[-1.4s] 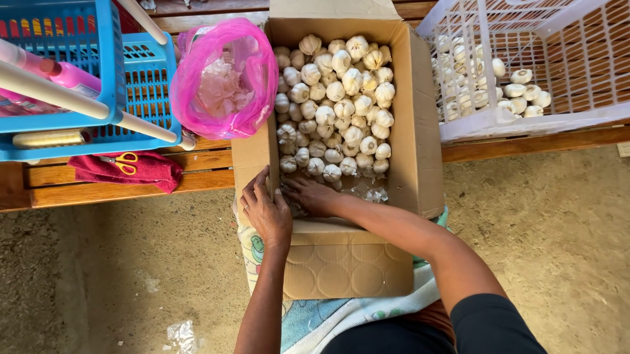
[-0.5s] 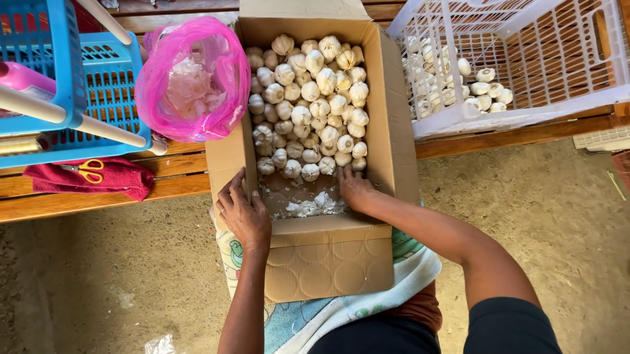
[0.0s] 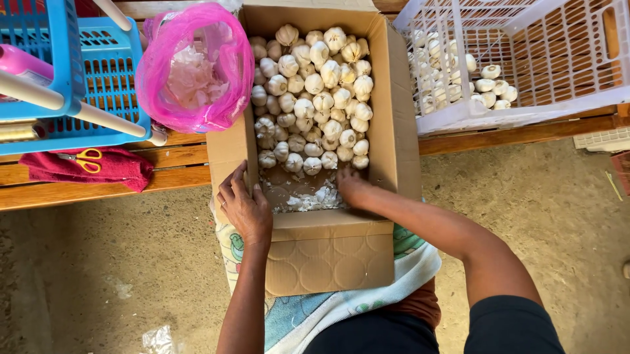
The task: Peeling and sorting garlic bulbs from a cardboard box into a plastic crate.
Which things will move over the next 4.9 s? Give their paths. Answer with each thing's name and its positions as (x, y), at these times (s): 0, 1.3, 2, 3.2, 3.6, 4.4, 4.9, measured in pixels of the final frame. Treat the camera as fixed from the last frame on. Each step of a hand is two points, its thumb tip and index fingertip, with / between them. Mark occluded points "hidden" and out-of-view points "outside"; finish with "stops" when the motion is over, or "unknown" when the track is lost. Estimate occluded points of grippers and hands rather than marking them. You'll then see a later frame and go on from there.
pink bag-lined container: (195, 69) (195, 69) (195, 69) (195, 69) (200, 66) (169, 34) (192, 133)
bunch of loose garlic skins: (313, 200) (280, 199) (279, 203) (210, 67) (202, 74) hidden hidden
left hand: (257, 189)/(243, 163) (262, 188)/(247, 164) (264, 190)/(249, 166) (268, 187)/(255, 162) (268, 187)/(256, 160) (268, 183)/(253, 158) (263, 179)/(242, 165)
right hand: (350, 190)/(343, 176) (279, 204)/(284, 180) (272, 218)/(271, 215) (199, 37)/(208, 53) (191, 48)/(199, 61) (186, 73)/(201, 67) (251, 145)/(244, 116)

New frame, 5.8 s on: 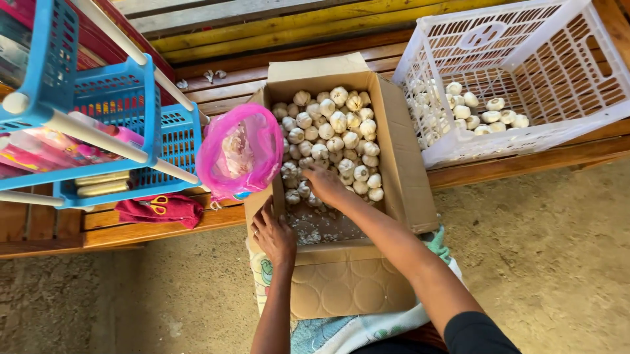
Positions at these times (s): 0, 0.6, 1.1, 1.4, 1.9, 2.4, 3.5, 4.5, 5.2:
white garlic bulb: hidden hidden (327, 211) (322, 210) (323, 208) (322, 209) (331, 213) (469, 116) (469, 116)
white garlic bulb: hidden hidden (282, 192) (282, 192) (282, 192) (282, 192) (282, 192) hidden (311, 207)
left hand: (282, 218)/(267, 197) (280, 219)/(266, 200) (312, 205)/(320, 198) (319, 215)/(308, 194) (319, 217)/(314, 197) (309, 211)/(324, 206) (326, 222)/(318, 206) (271, 215)/(271, 204) (303, 213)/(302, 201)
right hand: (317, 182)/(304, 174) (327, 209)/(313, 198) (331, 218)/(321, 205) (326, 223)/(322, 194) (329, 217)/(326, 196) (337, 208)/(330, 198) (331, 213)/(325, 202) (287, 201)/(283, 191) (308, 221)/(308, 198)

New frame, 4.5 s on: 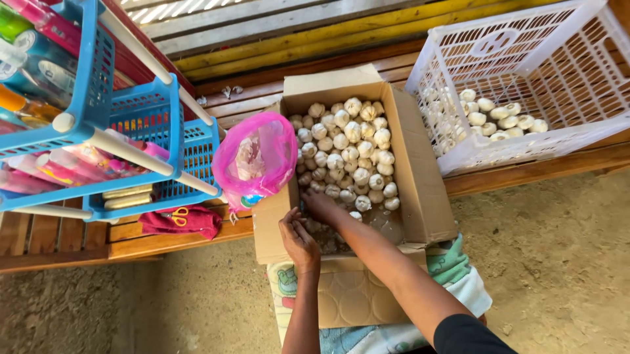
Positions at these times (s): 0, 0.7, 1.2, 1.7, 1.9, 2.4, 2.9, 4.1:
white garlic bulb: hidden (333, 212) (331, 218) (331, 220) (331, 221) (329, 217) (337, 224) (324, 217)
left hand: (294, 220)/(293, 208) (324, 218)/(323, 206) (331, 224)/(327, 209) (335, 223)/(334, 208) (334, 223)/(333, 208) (335, 225)/(325, 209) (342, 234)/(329, 201) (332, 226)/(319, 208)
right hand: (307, 207)/(302, 198) (330, 226)/(329, 202) (335, 222)/(332, 215) (338, 217)/(338, 216) (341, 214)/(339, 214) (341, 214)/(334, 209) (339, 212)/(340, 211) (330, 222)/(325, 206)

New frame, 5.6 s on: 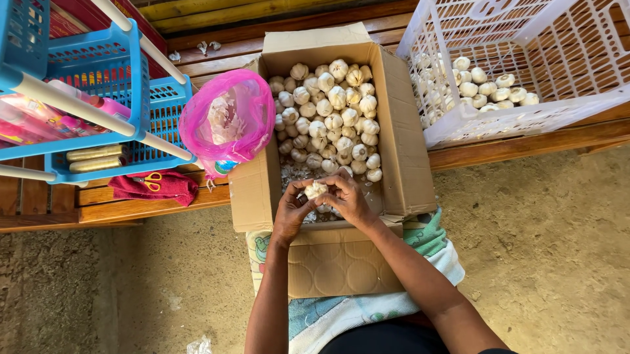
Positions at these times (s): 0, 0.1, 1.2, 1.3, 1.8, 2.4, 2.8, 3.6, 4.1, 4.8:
white garlic bulb: (316, 191) (317, 191) (319, 189) (319, 190) (316, 192) (314, 189) (313, 189) (305, 186) (302, 184) (315, 192)
left hand: (319, 198)/(313, 182) (320, 201)/(313, 184) (320, 199)/(313, 184) (319, 198)/(313, 186) (309, 190)/(322, 181) (304, 184)/(319, 182) (305, 184)/(309, 187) (318, 191)/(296, 178) (314, 191)/(286, 175) (323, 199)/(310, 177)
right hand: (319, 196)/(319, 185) (327, 186)/(328, 186) (326, 191)/(326, 185) (328, 189)/(327, 187) (332, 184)/(332, 182) (327, 189)/(327, 190) (321, 195)/(323, 192) (289, 153)/(288, 150) (270, 130)/(268, 113) (324, 188)/(324, 186)

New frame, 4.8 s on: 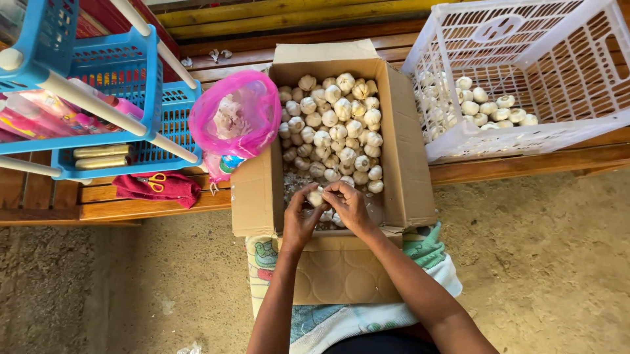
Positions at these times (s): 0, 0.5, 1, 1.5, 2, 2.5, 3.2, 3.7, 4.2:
white garlic bulb: (316, 198) (315, 194) (321, 197) (323, 201) (327, 202) (328, 202) (330, 206) (318, 201) (317, 197)
left hand: (324, 205)/(312, 183) (316, 201)/(307, 180) (320, 204)/(314, 190) (319, 203)/(319, 194) (321, 203)/(322, 190) (321, 204)/(317, 187) (325, 210)/(322, 194) (314, 202)/(319, 187) (308, 195)/(308, 194)
right hand: (325, 194)/(325, 192) (326, 194)/(327, 190) (325, 197)/(321, 189) (329, 196)/(328, 191) (323, 199)/(326, 191) (334, 187)/(331, 191) (332, 189)/(332, 194) (337, 183)/(330, 187) (328, 199)/(325, 192)

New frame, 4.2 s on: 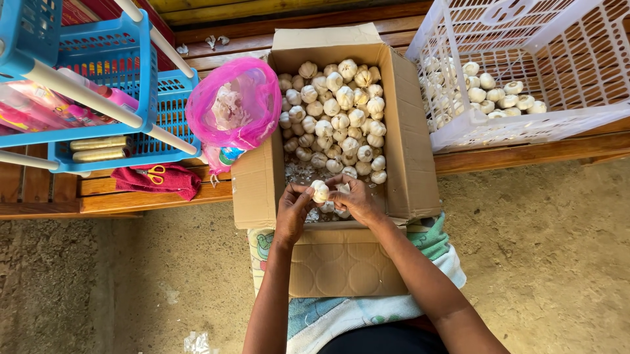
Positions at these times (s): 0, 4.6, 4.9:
white garlic bulb: (319, 191) (313, 164) (353, 144)
left hand: (309, 189)/(309, 188) (312, 171)/(310, 154) (302, 176)/(295, 163)
right hand: (329, 193)/(327, 186) (322, 160)/(323, 174) (370, 142)/(362, 154)

